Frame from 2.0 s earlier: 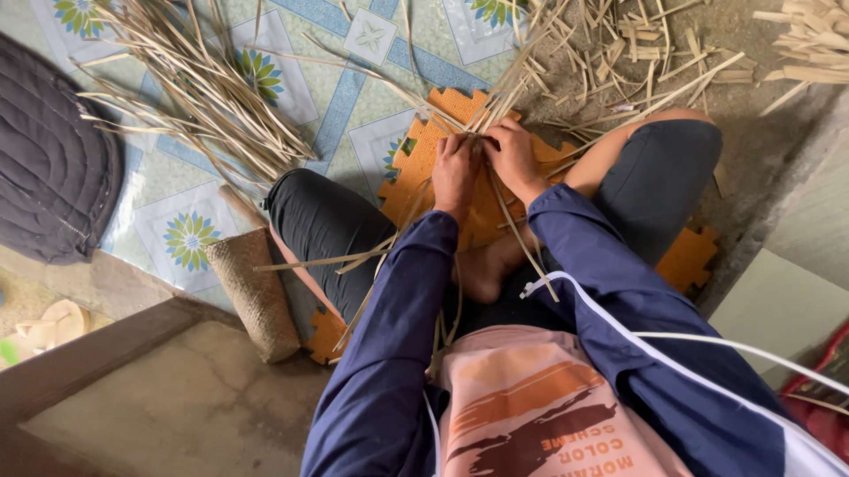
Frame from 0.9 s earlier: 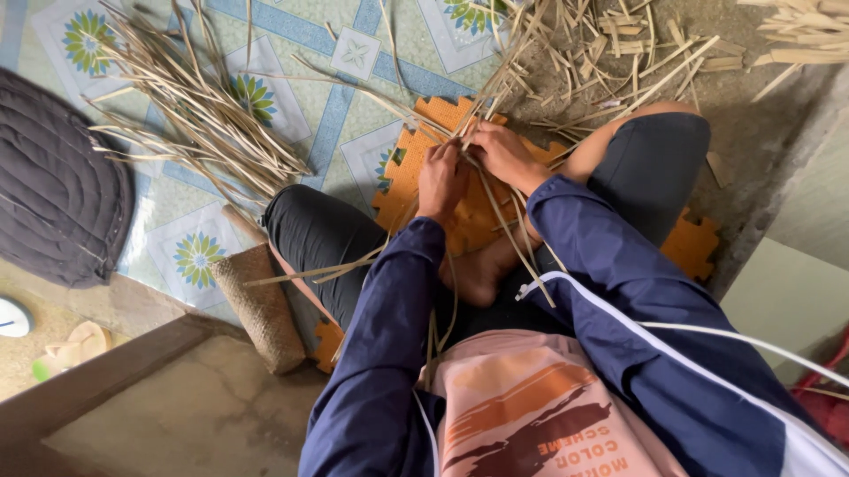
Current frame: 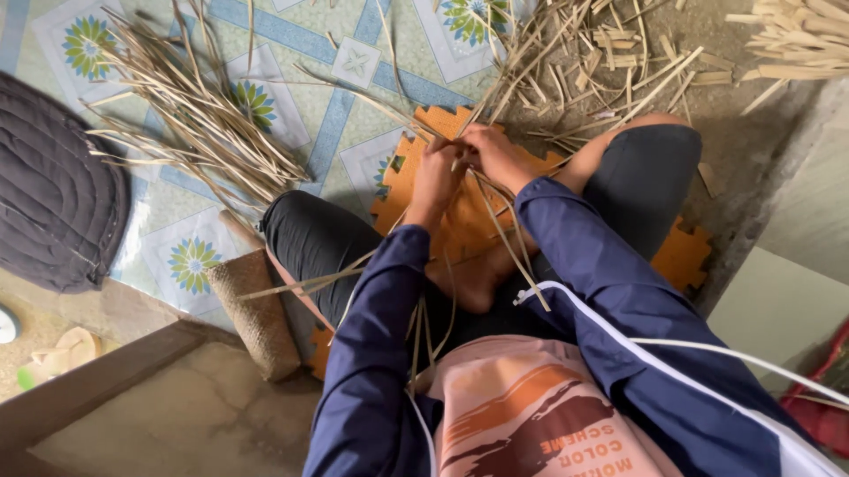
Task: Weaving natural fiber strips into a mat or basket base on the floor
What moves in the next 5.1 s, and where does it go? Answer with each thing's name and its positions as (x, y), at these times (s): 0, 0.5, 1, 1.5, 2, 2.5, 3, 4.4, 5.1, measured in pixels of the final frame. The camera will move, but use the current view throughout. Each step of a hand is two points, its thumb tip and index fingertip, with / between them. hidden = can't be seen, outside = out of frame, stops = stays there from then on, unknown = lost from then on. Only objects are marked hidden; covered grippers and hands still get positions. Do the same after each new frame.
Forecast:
left hand: (472, 162)/(466, 154) (470, 164)/(457, 159) (466, 164)/(464, 159) (463, 163)/(466, 159) (463, 165)/(463, 160) (470, 165)/(459, 154) (228, 210)/(330, 187) (481, 198)/(457, 154) (486, 200)/(458, 155)
right hand: (460, 154)/(448, 146) (498, 123)/(500, 118) (482, 128)/(491, 123) (477, 155)/(475, 146) (477, 158)/(478, 155) (470, 174)/(475, 171) (475, 178)/(475, 176) (432, 136)/(436, 132) (461, 159)/(456, 158)

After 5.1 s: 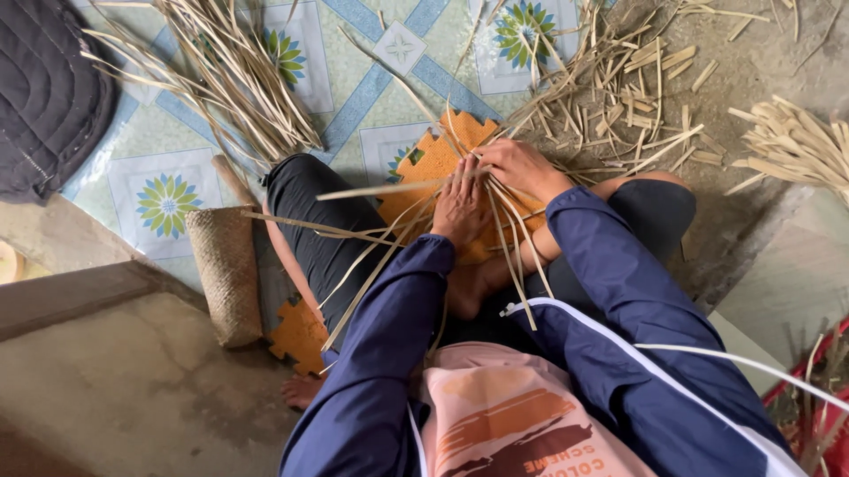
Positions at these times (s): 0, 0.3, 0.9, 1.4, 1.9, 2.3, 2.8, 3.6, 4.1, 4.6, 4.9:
woven fiber base with radiating strips: (482, 168) (478, 166) (486, 164) (477, 166) (463, 167) (458, 159) (459, 159) (480, 161) (480, 161) (491, 160) (479, 150)
single long fiber strip: hidden hidden hidden hidden hidden (251, 111) (136, 119) (505, 97) (551, 91) (536, 145) (509, 153)
left hand: (495, 215)/(480, 166) (492, 213)/(480, 171) (500, 218)/(486, 174) (495, 219)/(485, 171) (413, 120)/(412, 105) (285, 105)/(273, 121) (113, 109)/(127, 124) (494, 103)/(491, 99) (494, 78)/(504, 71) (511, 138)/(518, 132) (483, 139)/(484, 138)
right hand: (484, 170)/(479, 168) (483, 167)/(477, 167) (502, 158)/(490, 162) (483, 170)/(472, 160) (465, 164)/(466, 149) (466, 158)/(461, 147) (469, 161)/(461, 146) (520, 117)/(516, 103) (586, 103)/(580, 100) (530, 149)/(529, 145) (497, 156)/(498, 151)

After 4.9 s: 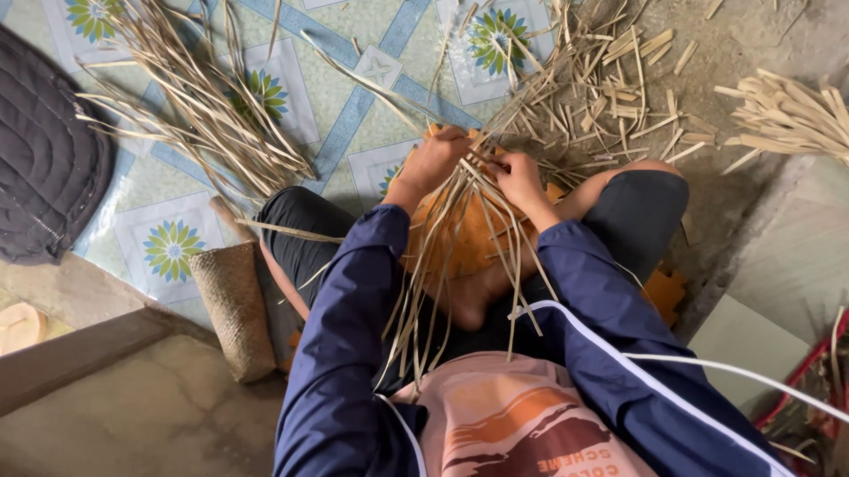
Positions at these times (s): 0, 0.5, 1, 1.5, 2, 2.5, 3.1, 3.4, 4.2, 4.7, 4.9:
woven fiber base with radiating strips: (466, 163) (468, 163) (466, 164) (465, 164) (466, 167) (479, 174) (468, 169) (472, 168) (479, 171) stops
left hand: (468, 153)/(469, 151) (462, 145)/(468, 155) (459, 145)/(467, 154) (454, 150)/(464, 157) (383, 103)/(390, 100) (483, 182)/(481, 173) (423, 204)/(412, 205) (465, 149)/(458, 144) (478, 157)/(478, 160) (480, 157)/(482, 159) (479, 160)/(488, 161)
right hand: (485, 166)/(486, 161) (480, 166)/(482, 164) (483, 171)/(485, 172) (488, 172)/(485, 174) (491, 177)/(470, 162) (480, 179)/(481, 171) (481, 177)/(473, 169) (484, 172)/(473, 166) (469, 189)/(484, 171) (481, 178)/(490, 174) (481, 178)/(488, 174)

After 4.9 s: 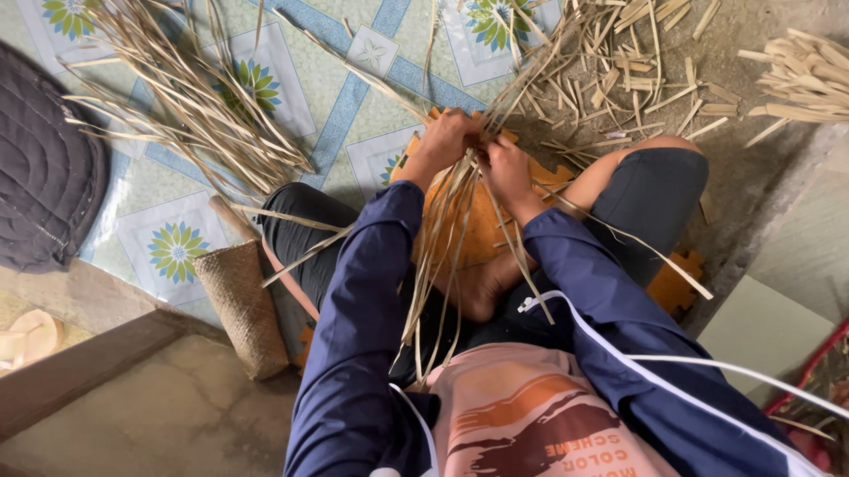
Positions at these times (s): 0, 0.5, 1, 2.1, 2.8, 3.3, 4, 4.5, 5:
right hand: (474, 157)/(481, 152) (471, 154)/(477, 152) (474, 152)/(478, 147) (484, 132)/(490, 128) (481, 122)/(490, 117) (486, 114)/(497, 131) (481, 147)/(485, 133) stops

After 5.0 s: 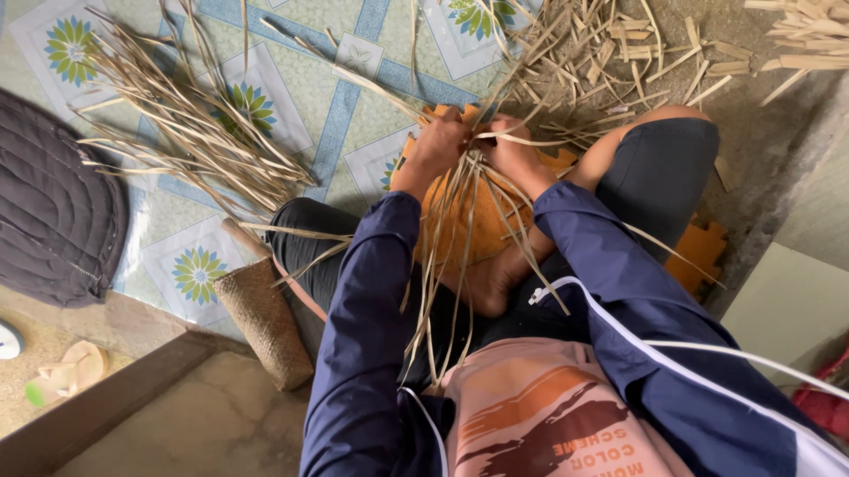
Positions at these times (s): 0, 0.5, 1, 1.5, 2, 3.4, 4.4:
left hand: (467, 144)/(469, 141) (460, 134)/(463, 131) (457, 141)/(458, 139) (456, 137)/(457, 133) (456, 142)/(460, 132) (460, 136)/(460, 129) (454, 158)/(457, 145)
right hand: (475, 142)/(475, 134) (467, 141)/(471, 132) (466, 143)/(477, 135) (452, 164)/(464, 148) (459, 145)/(457, 141) (464, 140)/(472, 132) (459, 141)/(471, 131)

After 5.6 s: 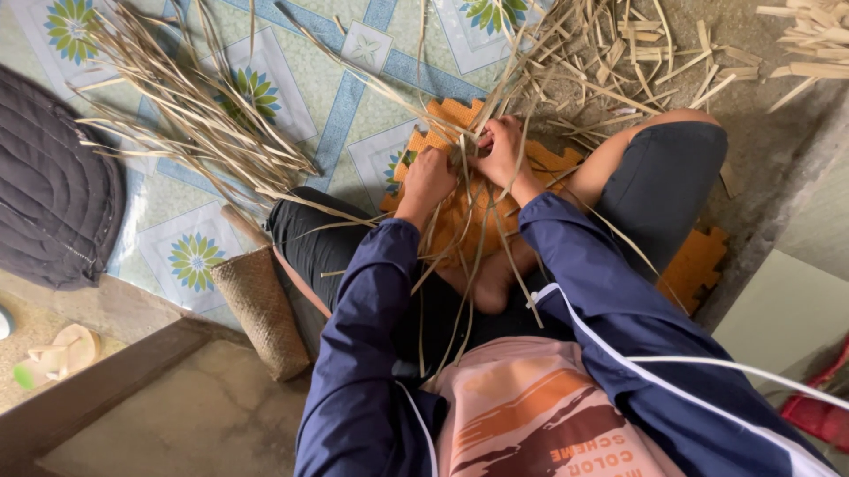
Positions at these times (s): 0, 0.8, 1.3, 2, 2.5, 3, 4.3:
woven fiber base with radiating strips: (467, 142) (468, 142) (471, 142) (477, 149) (482, 153) stops
left hand: (452, 170)/(443, 168) (452, 179)/(444, 170) (455, 170)/(448, 171) (479, 154)/(483, 145) (491, 144)/(484, 137) (481, 145)/(478, 141) (487, 148)/(481, 140)
right hand: (465, 156)/(482, 135) (472, 154)/(481, 136) (472, 153)/(483, 136) (484, 143)/(481, 131) (492, 147)/(484, 137) (501, 130)/(501, 122) (494, 142)/(491, 137)

